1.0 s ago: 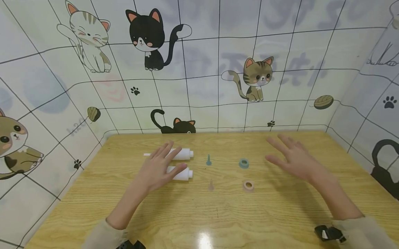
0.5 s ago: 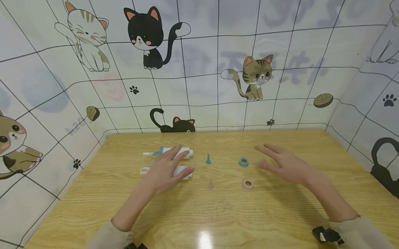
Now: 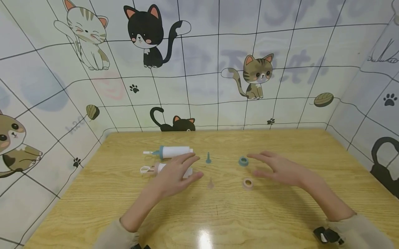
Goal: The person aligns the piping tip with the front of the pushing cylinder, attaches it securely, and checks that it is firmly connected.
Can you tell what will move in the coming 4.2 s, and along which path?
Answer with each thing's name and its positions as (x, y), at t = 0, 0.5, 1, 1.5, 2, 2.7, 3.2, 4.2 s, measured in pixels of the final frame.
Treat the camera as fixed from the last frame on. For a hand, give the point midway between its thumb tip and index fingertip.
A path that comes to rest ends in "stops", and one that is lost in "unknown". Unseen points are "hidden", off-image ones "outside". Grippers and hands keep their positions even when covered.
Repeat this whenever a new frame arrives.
pink piping tip: (211, 184) (211, 184) (211, 184) (211, 183) (212, 173) (210, 162) (210, 160) (218, 166)
pink coupler ring: (248, 183) (248, 183) (248, 183) (249, 184) (247, 176) (245, 168) (241, 165) (233, 165)
left hand: (203, 166) (211, 175) (214, 180) (215, 183) (217, 176) (212, 168) (212, 164) (220, 170)
right hand: (253, 164) (248, 180) (248, 187) (250, 186) (248, 177) (248, 169) (245, 166) (236, 168)

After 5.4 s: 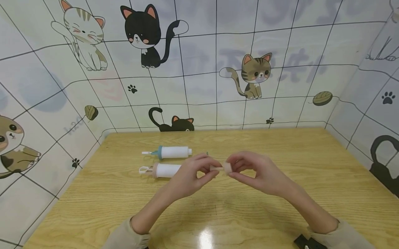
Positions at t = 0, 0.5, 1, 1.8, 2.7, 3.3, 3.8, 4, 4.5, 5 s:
pink piping tip: (218, 169) (220, 169) (225, 168) (231, 168) (232, 175) (233, 174) (233, 173) stops
left hand: (222, 172) (223, 174) (224, 173) (222, 170) (222, 172) (221, 172) (222, 171) (221, 170) (220, 167) (216, 166)
right hand: (232, 171) (231, 173) (231, 171) (229, 173) (227, 177) (226, 177) (227, 175) (228, 174) (230, 172) (230, 171)

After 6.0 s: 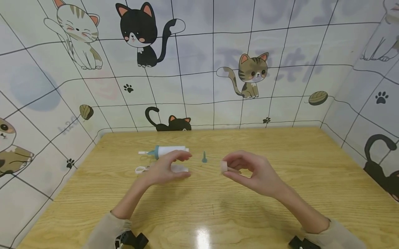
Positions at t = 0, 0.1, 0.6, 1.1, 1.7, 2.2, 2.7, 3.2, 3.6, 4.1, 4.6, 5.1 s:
white cylinder with pink plunger: (172, 170) (172, 170) (172, 170) (170, 173) (172, 173) (179, 170) (185, 171) (189, 174) (190, 176) (192, 176) stops
left hand: (193, 166) (192, 165) (183, 171) (179, 174) (182, 174) (191, 170) (199, 171) (204, 175) (206, 176) (208, 177) stops

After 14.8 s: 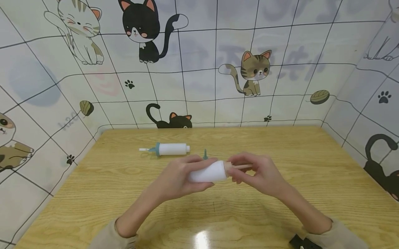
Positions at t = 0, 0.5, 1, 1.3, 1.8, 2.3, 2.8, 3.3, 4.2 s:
pink piping tip: (241, 167) (240, 165) (240, 166) (240, 165) (241, 169) (242, 165) (241, 164) (247, 161) (242, 172)
pink coupler ring: (229, 169) (228, 167) (228, 168) (228, 167) (230, 172) (231, 168) (230, 168) (236, 164) (233, 173)
left hand: (217, 174) (216, 173) (217, 174) (217, 174) (220, 179) (221, 176) (219, 176) (209, 177) (203, 177)
right hand: (231, 169) (231, 169) (231, 169) (232, 168) (236, 172) (237, 169) (235, 167) (240, 164) (240, 176)

